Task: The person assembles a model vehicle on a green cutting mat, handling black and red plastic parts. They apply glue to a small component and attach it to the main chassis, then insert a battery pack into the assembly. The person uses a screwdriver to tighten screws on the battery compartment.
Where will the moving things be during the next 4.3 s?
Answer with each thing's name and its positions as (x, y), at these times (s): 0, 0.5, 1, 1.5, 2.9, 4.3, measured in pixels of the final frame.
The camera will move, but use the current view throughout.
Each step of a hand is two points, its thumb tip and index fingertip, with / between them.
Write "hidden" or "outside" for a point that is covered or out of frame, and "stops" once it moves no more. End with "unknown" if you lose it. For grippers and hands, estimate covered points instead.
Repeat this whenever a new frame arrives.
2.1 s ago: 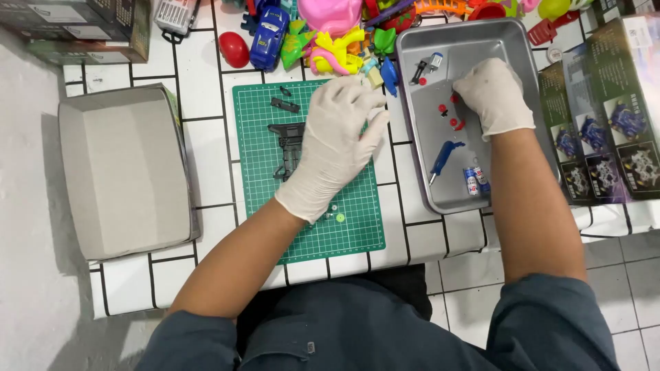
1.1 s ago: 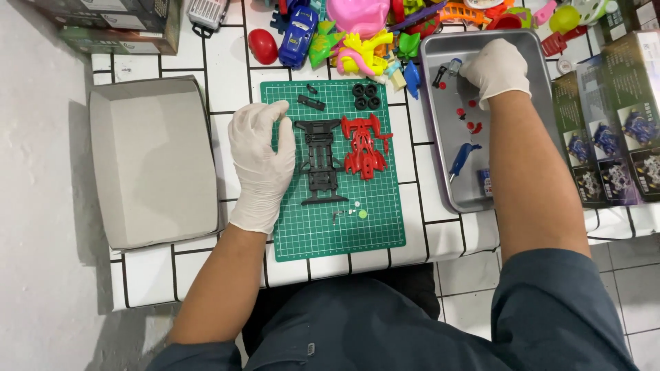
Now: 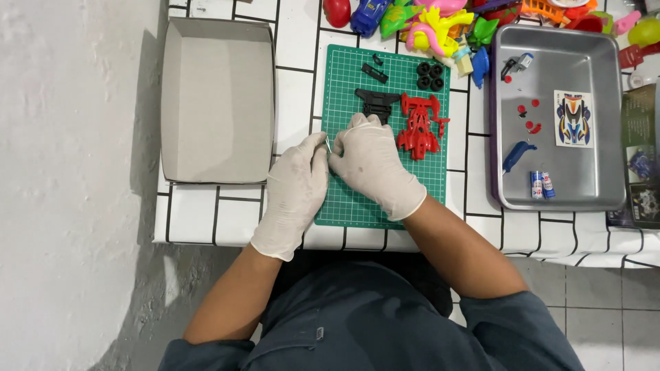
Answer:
left hand: (321, 150)/(325, 137) (327, 149)/(327, 134) (373, 134)/(374, 115) (404, 109)/(408, 91) (414, 129)/(414, 123) (374, 134)/(362, 102)
right hand: (335, 156)/(341, 158) (472, 129)/(467, 125) (528, 116)/(529, 120) (527, 118)/(528, 121) (414, 129)/(415, 117) (380, 112)/(385, 111)

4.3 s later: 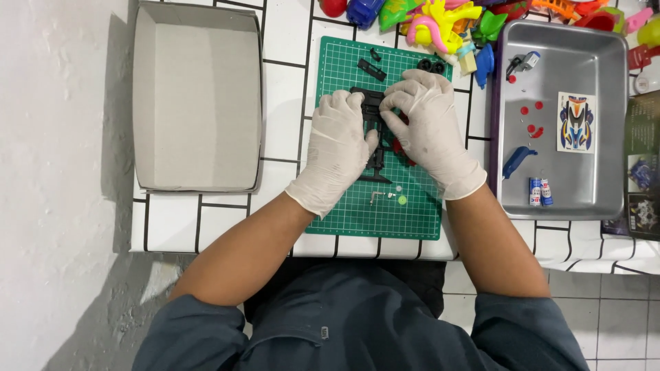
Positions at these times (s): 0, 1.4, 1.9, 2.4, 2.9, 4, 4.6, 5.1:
left hand: (372, 136)/(360, 102) (380, 122)/(377, 75) (369, 122)/(383, 72) (369, 120)/(380, 76) (372, 112)/(372, 67) (349, 85)/(354, 56) stops
right hand: (379, 113)/(385, 113) (382, 113)/(387, 113) (379, 113)/(387, 114) (423, 114)/(428, 96) (540, 131)/(543, 131) (564, 110)/(557, 104) (540, 105)/(543, 107) (514, 86)/(514, 83)

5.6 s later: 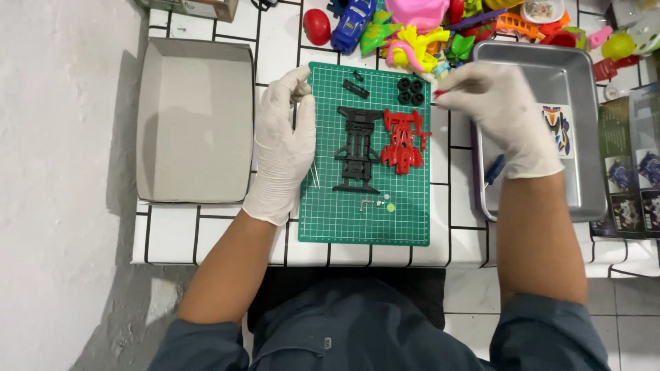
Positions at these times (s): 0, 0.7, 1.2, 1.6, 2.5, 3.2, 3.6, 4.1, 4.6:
small red roller: (438, 94) (314, 126) (317, 125) stops
left hand: (304, 97)/(306, 71) (295, 125)/(295, 106) (303, 136)/(310, 117) (309, 138)/(314, 123) (315, 138)/(314, 125) (321, 122)/(324, 112) (474, 138)/(472, 130) (481, 89)/(488, 89) (494, 90)/(496, 90)
right hand: (434, 101)/(436, 92) (318, 129)/(314, 126) (325, 118)/(323, 120) (324, 120)/(324, 121) (327, 134)/(329, 128) (524, 132)/(514, 130) (509, 133)/(509, 143) (516, 141)/(518, 145) (515, 139)/(521, 144)

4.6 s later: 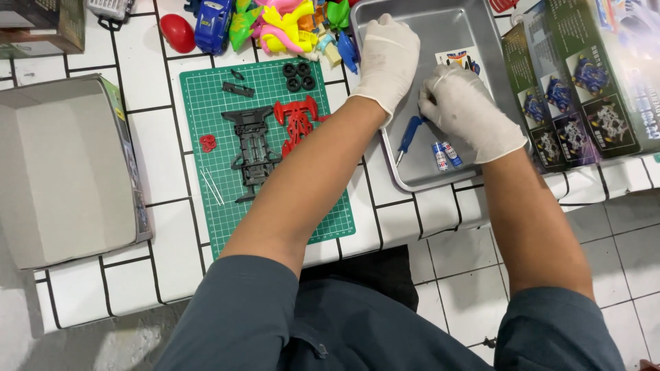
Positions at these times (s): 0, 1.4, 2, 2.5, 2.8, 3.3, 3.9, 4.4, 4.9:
short black plastic clip: (378, 45) (378, 45) (378, 45) (378, 45) (378, 45) (378, 45) (284, 86) (263, 92) (263, 92)
left hand: (394, 51)/(399, 50) (203, 157)/(204, 167) (215, 160)/(212, 163) (165, 143)/(173, 139) (146, 144)/(151, 137) (129, 101)/(129, 109) (195, 100)/(192, 93) (199, 108)/(194, 100) (150, 368)/(231, 342)
right hand: (425, 98)/(434, 101) (423, 108)/(419, 116) (226, 174)/(237, 171) (204, 177)/(215, 171) (205, 176)/(204, 174) (380, 31)/(369, 35) (285, 89)/(276, 84) (286, 73)/(296, 83) (333, 76)/(331, 102)

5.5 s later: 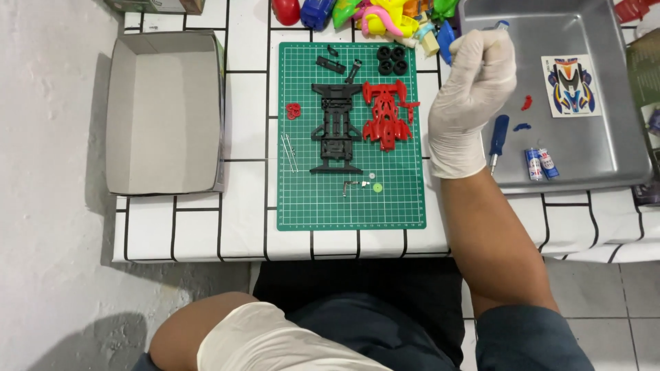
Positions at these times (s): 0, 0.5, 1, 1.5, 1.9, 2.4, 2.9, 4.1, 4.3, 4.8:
small silver motor with blue cap: (502, 26) (502, 26) (502, 26) (495, 27) (432, 139) (383, 176) (376, 178) stops
left hand: (349, 353)/(386, 358) (353, 365)/(381, 323) (300, 167)/(300, 162) (305, 167)/(303, 158) (306, 168)/(305, 163) (363, 176)/(358, 170) (356, 156)/(353, 161) (378, 184)/(363, 174) stops
right hand: (481, 39)/(455, 55) (470, 60)/(461, 44) (509, 25)/(514, 34) (486, 36)/(499, 14) (430, 151)/(425, 123) (376, 183)/(377, 164) (372, 183)/(373, 166) (375, 180)/(372, 168) (374, 182)/(371, 167) (372, 169)/(387, 192)

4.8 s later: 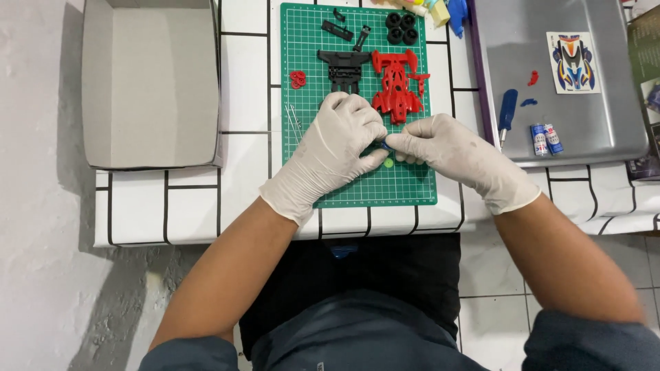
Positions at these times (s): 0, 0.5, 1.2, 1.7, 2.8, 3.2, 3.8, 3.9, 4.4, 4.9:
small silver motor with blue cap: (386, 145) (383, 145) (383, 145) (384, 148) (396, 80) (372, 69) (353, 72) (354, 71) (363, 79) (387, 78)
tiny white gear: hidden hidden hidden hidden (410, 96) (388, 80) (367, 85) (370, 85) hidden hidden
left hand: (387, 151)/(376, 143) (385, 150)/(374, 142) (383, 154)/(375, 143) (383, 152)/(376, 146) (404, 93)/(399, 78) (380, 77)/(377, 68) (356, 76)/(358, 73) (357, 77)/(359, 72) (375, 84)/(363, 79) (381, 93)/(365, 67)
right hand: (385, 136)/(398, 162) (372, 141)/(390, 163) (378, 140)/(401, 163) (377, 143)/(401, 166) (431, 80)/(417, 55) (372, 99)/(393, 50) (365, 103)/(385, 61) (365, 100)/(371, 80) (360, 98)/(378, 66) (379, 93)/(378, 64)

